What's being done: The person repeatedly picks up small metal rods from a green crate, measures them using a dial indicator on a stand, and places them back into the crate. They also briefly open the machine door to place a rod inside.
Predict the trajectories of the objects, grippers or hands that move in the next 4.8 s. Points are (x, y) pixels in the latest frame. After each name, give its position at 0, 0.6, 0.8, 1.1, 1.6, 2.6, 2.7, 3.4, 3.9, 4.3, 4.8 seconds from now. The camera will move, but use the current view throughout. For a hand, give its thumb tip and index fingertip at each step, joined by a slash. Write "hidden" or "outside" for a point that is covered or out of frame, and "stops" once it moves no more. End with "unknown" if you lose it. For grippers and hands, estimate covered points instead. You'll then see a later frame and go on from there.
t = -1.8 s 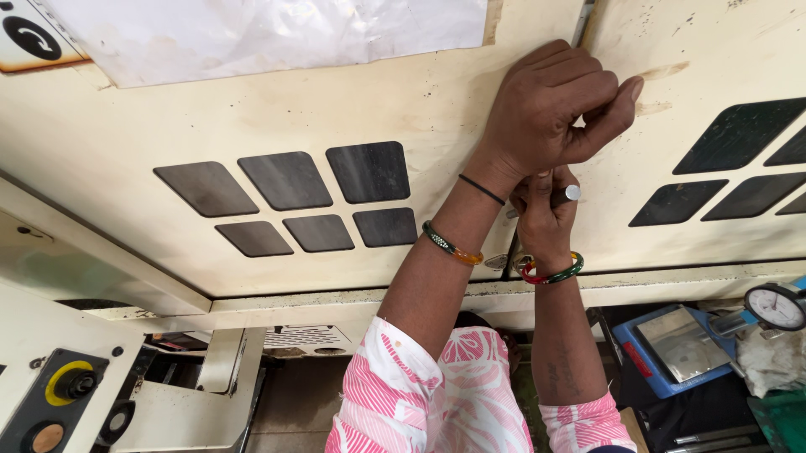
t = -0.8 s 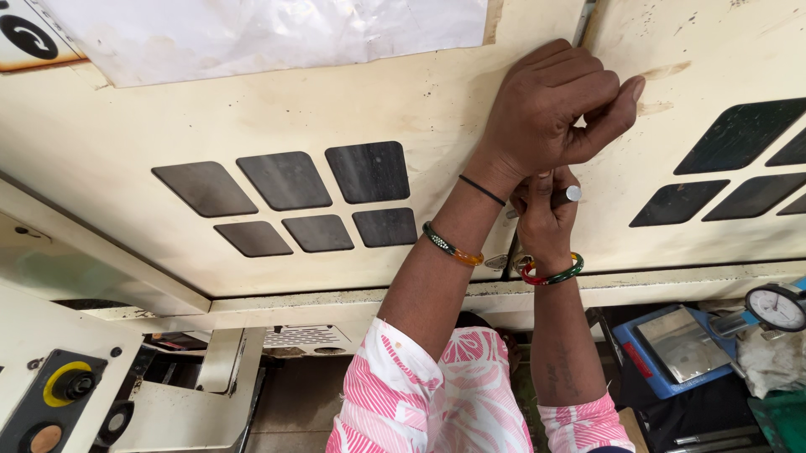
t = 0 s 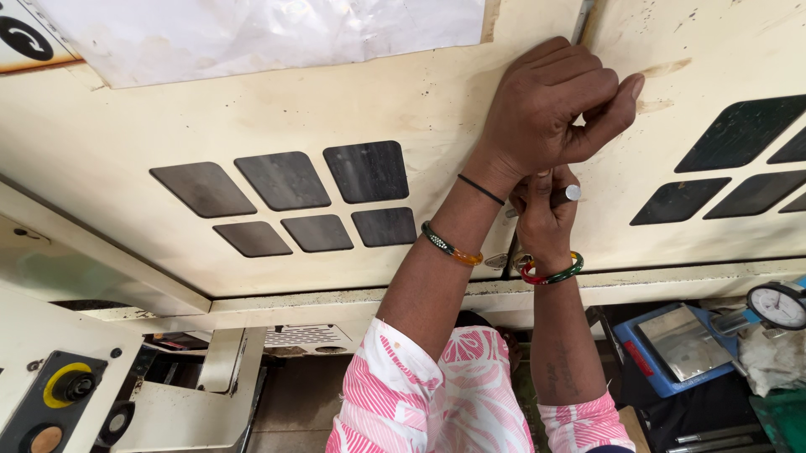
cream sliding machine door: (312, 143) (312, 144) (312, 144) (312, 144) (312, 144) (312, 144) (312, 145) (140, 146) outside outside outside
small metal rod: (567, 195) (567, 195) (567, 195) (567, 195) (567, 195) (567, 195) (566, 196) (407, 207) (147, 259) (328, 189) (259, 130)
left hand: (639, 84)/(599, 119) (639, 84)/(599, 118) (640, 85)/(600, 119) (639, 84)/(599, 119) (637, 85)/(598, 118) (637, 82)/(598, 116) (636, 84)/(597, 117) (480, 79)/(438, 125) (172, 98)/(169, 150) (22, 84)/(31, 138) outside
right hand: (546, 170)/(526, 178) (546, 171)/(526, 176) (546, 170)/(526, 176) (546, 170)/(526, 177) (544, 169)/(526, 175) (545, 168)/(527, 173) (545, 168)/(526, 175) (440, 175)/(431, 175) (294, 193)/(287, 194) (380, 169)/(378, 166) (300, 117)/(330, 117)

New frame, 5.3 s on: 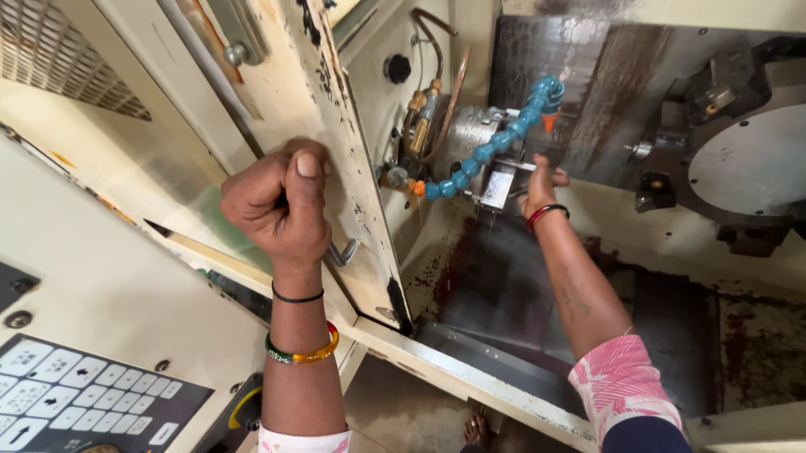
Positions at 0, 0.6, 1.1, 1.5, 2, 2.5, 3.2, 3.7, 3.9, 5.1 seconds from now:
cream sliding machine door: (296, 126) (304, 132) (304, 135) (302, 133) (302, 132) (304, 134) (377, 237) (448, 258) (481, 289) (734, 400)
small metal rod: (520, 193) (568, 182) (549, 181) (534, 175) (533, 175) (536, 177) (544, 295) hidden hidden hidden
small metal rod: (516, 164) (541, 216) (517, 217) (508, 224) (507, 234) (509, 238) (403, 411) outside outside outside
left hand: (300, 150)/(303, 200) (292, 163)/(296, 217) (291, 167)/(299, 218) (292, 167)/(298, 218) (284, 177)/(301, 221) (281, 184)/(301, 225) (390, 204)/(376, 251) (775, 398)/(717, 376) outside unknown
right hand: (540, 148)/(555, 163) (577, 173)/(611, 173) (555, 173)/(586, 179) (536, 173)/(560, 169) (534, 186)/(554, 171) (536, 187)/(554, 173) (331, 435)/(330, 413) outside outside outside

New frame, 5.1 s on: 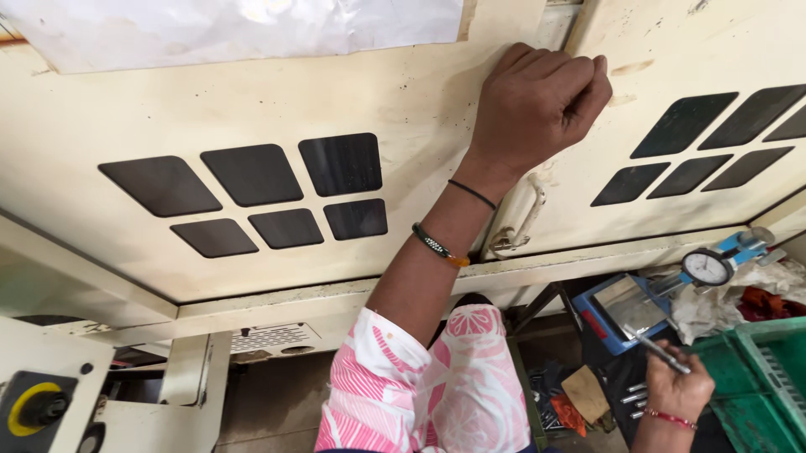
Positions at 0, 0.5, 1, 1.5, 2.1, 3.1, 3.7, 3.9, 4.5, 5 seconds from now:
cream sliding machine door: (290, 136) (296, 142) (296, 142) (296, 142) (350, 129) (366, 151) (369, 148) stops
small metal rod: (660, 352) (662, 347) (663, 342) (684, 347) (701, 338) (665, 312) (653, 314) (654, 311) (659, 307) (664, 298)
left hand: (605, 62)/(574, 100) (684, 270)/(682, 259) (689, 412)/(682, 399) (677, 408)/(660, 395) (634, 91)/(569, 117) (597, 87)/(563, 123) (600, 84)/(566, 121) stops
right hand: (698, 345)/(691, 340) (685, 333)/(671, 319) (678, 336)/(674, 330) (694, 335)/(687, 329) (690, 329)/(720, 331) (645, 314)/(660, 306) (629, 319)/(639, 318) (630, 319)/(639, 316) (631, 315)/(642, 313) (636, 308)/(647, 306)

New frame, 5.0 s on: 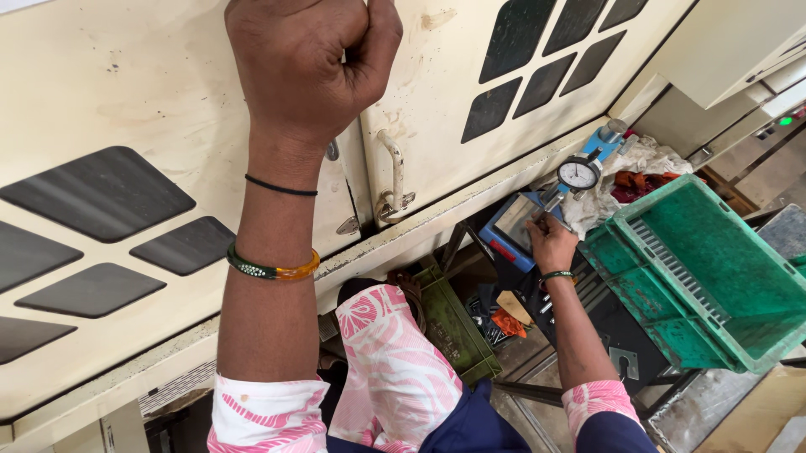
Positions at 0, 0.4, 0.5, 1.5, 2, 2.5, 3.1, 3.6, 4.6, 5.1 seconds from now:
right hand: (529, 223)/(538, 217) (530, 220)/(540, 215) (531, 220)/(540, 215) (532, 218)/(542, 216) (558, 202)/(554, 206) (550, 210)/(566, 206) (529, 230)/(538, 225) (528, 229)/(538, 225) (533, 219)/(543, 216) (527, 219)/(543, 217)

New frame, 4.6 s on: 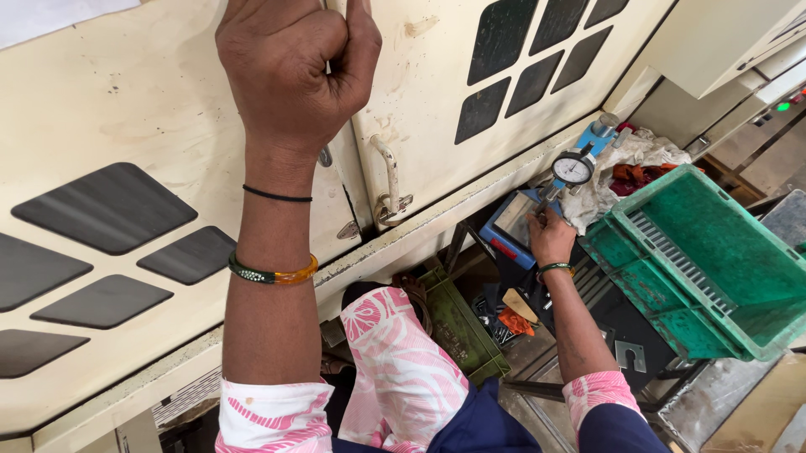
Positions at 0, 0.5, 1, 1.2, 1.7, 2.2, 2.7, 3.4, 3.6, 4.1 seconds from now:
cream sliding machine door: (143, 162) (142, 163) (185, 165) (215, 175) (282, 194) (300, 191) (298, 190) (264, 178) (240, 164) (136, 148)
small metal rod: (550, 199) (547, 199) (563, 216) (657, 202) (755, 265) (701, 288) (712, 287) hidden hidden hidden
right hand: (529, 215)/(538, 211) (523, 215)/(538, 212) (554, 213)/(564, 215) (639, 203)/(643, 208) (733, 265)/(732, 256) (692, 303)/(678, 292) (701, 269)/(702, 256) (651, 236)/(659, 238) (598, 243)/(607, 245) (560, 251)/(578, 259)

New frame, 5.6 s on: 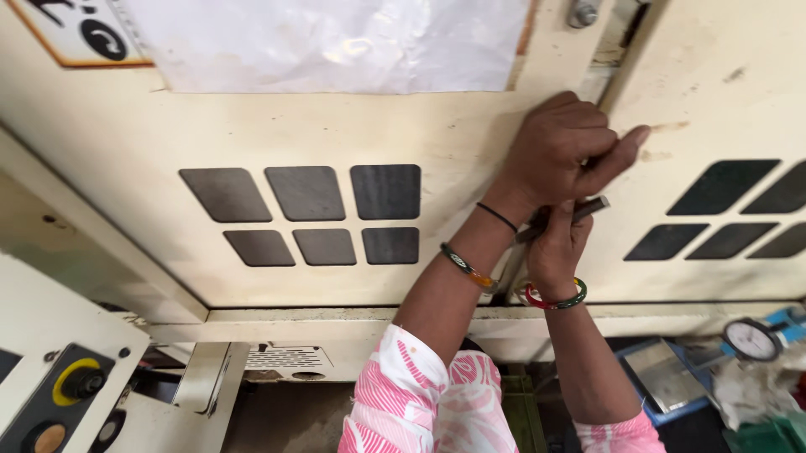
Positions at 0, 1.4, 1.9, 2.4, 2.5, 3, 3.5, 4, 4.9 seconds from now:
left hand: (644, 137)/(593, 165) (655, 125)/(604, 164) (653, 125)/(605, 164) (654, 126)/(605, 164) (652, 126)/(605, 163) (655, 126)/(609, 163) (651, 128)/(609, 164) (659, 125)/(610, 162) (660, 126)/(610, 165)
right hand: (570, 191)/(548, 197) (531, 198)/(524, 219) (531, 200)/(528, 208) (513, 204)/(526, 208) stops

